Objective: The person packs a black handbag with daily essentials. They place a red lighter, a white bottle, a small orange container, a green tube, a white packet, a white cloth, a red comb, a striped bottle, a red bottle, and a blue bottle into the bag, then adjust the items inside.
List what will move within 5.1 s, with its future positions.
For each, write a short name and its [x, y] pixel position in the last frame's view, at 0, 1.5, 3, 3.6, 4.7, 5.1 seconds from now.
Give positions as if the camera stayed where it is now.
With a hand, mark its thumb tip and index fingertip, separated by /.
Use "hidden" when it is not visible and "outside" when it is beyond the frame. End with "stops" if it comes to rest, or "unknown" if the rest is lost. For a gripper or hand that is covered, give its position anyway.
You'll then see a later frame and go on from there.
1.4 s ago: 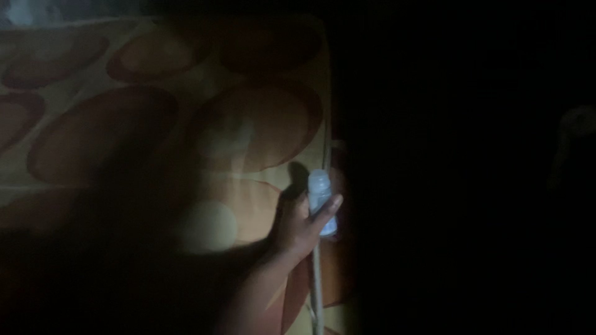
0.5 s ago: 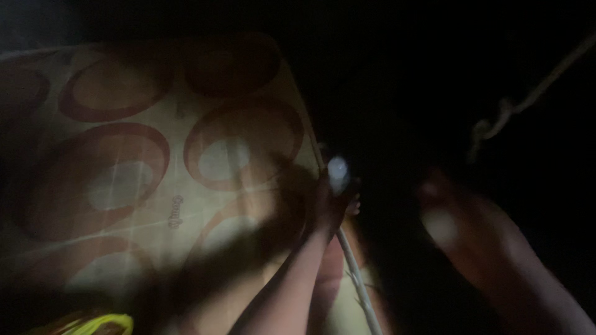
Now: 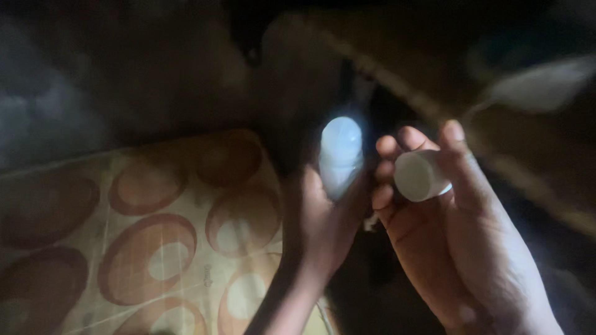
white roll-on bottle: [341, 160] hidden hidden hidden outside hidden
white roll-on bottle cap: [420, 175] hidden hidden hidden outside hidden
right hand: [451, 119]/[409, 135] outside outside outside outside outside

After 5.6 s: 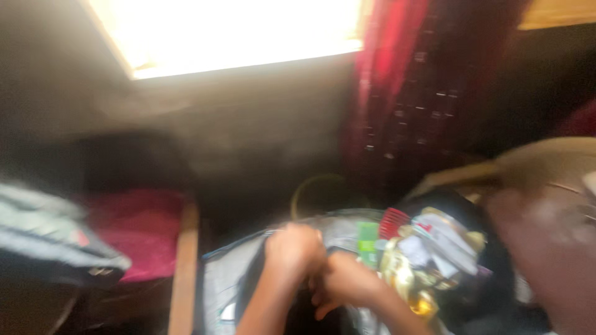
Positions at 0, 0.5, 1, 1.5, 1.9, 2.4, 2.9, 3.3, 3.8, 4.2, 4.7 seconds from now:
small orange jar: hidden hidden hidden [462, 158] [433, 147] [370, 326] outside outside outside outside outside
white jar lid: hidden hidden hidden [478, 155] [439, 115] outside outside outside outside outside outside
left hand: [317, 245]/[307, 250] [398, 178]/[390, 189] [407, 158]/[396, 175] [449, 132]/[448, 140] [403, 117]/[426, 119] outside/[356, 272] outside/[331, 268] [250, 322]/[291, 272] outside/[330, 307] outside/[311, 318] outside/[330, 314]
right hand: [319, 314]/[315, 296] [411, 190]/[418, 190] [394, 187]/[412, 190] [474, 149]/[474, 139] [441, 192]/[474, 137] outside/[332, 243] outside outside/[412, 322] outside/[401, 268] outside outside

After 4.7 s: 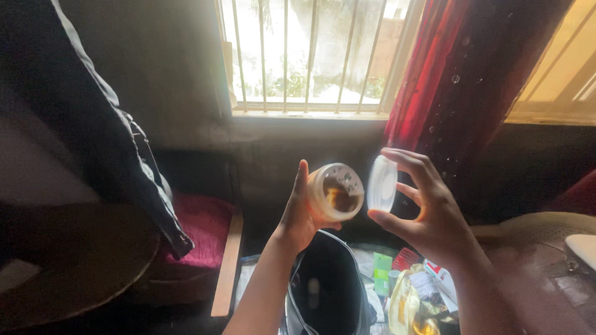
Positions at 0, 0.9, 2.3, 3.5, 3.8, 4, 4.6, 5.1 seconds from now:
small orange jar: [334, 193] [313, 225] hidden hidden hidden hidden hidden [335, 279]
white jar lid: [382, 185] [315, 208] hidden hidden hidden hidden hidden [335, 277]
green tube: [382, 274] [382, 274] [382, 274] [382, 274] [382, 274] [379, 218] [388, 159] [393, 125]
left hand: [298, 164]/[340, 175] [297, 193]/[328, 210] [306, 222]/[303, 204] [381, 177]/[374, 180] [376, 192]/[371, 199] [375, 199]/[374, 199] [384, 154]/[382, 165] [378, 141]/[372, 118]
right hand: [370, 215]/[385, 153] [306, 217]/[302, 194] [321, 242]/[330, 228] [378, 183]/[378, 183] [378, 198]/[375, 194] [375, 193]/[372, 191] [400, 143]/[393, 141] [449, 109]/[394, 109]

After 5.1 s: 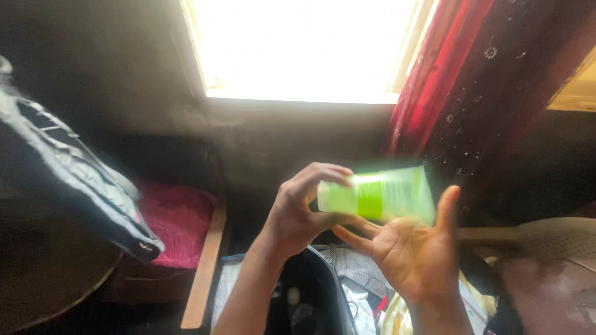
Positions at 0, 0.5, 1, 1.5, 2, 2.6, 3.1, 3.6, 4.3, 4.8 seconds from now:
green tube: [376, 196] [318, 280] outside outside [260, 315] outside outside outside outside [311, 273]
left hand: [354, 216]/[348, 182] [289, 229]/[306, 228] [273, 253]/[284, 281] [276, 243]/[290, 276] [295, 271]/[294, 251] [289, 327]/[291, 270] [291, 272]/[310, 247] [303, 270]/[314, 260] [320, 271]/[323, 266] [294, 231]/[303, 225]
right hand: [460, 190]/[380, 172] [336, 286]/[338, 244] outside/[328, 284] outside/[337, 311] [342, 286]/[332, 266] [272, 296]/[282, 253] [303, 274]/[301, 252] [313, 274]/[313, 260] [326, 279]/[328, 271] [321, 271]/[334, 257]

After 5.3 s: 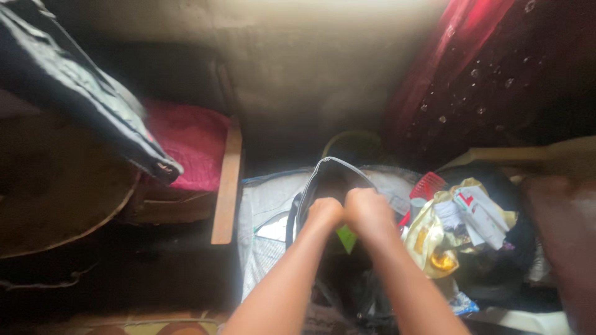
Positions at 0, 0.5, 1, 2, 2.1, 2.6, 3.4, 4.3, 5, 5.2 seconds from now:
green tube: [346, 236] hidden hidden hidden hidden hidden hidden outside stops
white printed plastic bag: [481, 215] [481, 215] [481, 215] [452, 180] [444, 167] [427, 166] [380, 203] [329, 170] [389, 212] [380, 209]
left hand: [337, 204]/[333, 210] [331, 196]/[333, 202] [355, 178]/[352, 182] [427, 150]/[417, 159] [433, 137]/[428, 149] [412, 148]/[399, 143] [312, 115]/[309, 94] [297, 119]/[310, 112] [367, 166]/[373, 103] [370, 138]/[370, 137]
right hand: [351, 212]/[356, 206] [339, 203]/[340, 208] [340, 235]/[326, 218] [460, 175]/[459, 177] [462, 161]/[461, 157] [437, 191]/[449, 190] [469, 134]/[466, 126] [436, 184]/[415, 152] [411, 184]/[398, 154] [449, 167]/[487, 146]

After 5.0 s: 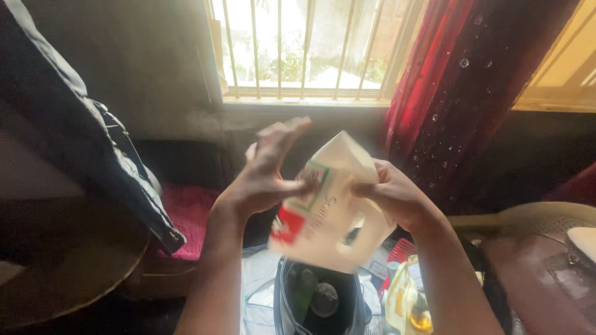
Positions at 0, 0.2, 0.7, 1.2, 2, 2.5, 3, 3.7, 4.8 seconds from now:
white printed plastic bag: [331, 205] [331, 211] [326, 204] [303, 213] [306, 163] [320, 190] [324, 184] [336, 268] hidden
left hand: [313, 179]/[307, 135] [313, 160]/[316, 163] [287, 180]/[288, 162] [263, 183]/[266, 189] [263, 156]/[261, 131] [313, 171]/[313, 159] [304, 166]/[335, 162] [315, 233]/[310, 238] [386, 176]/[374, 177]
right hand: [350, 189]/[339, 172] [377, 174]/[403, 157] [358, 184]/[350, 170] [328, 207]/[321, 172] [345, 169]/[343, 164] [335, 179]/[340, 158] [318, 164]/[322, 156] [327, 235]/[329, 234] [395, 190]/[396, 191]

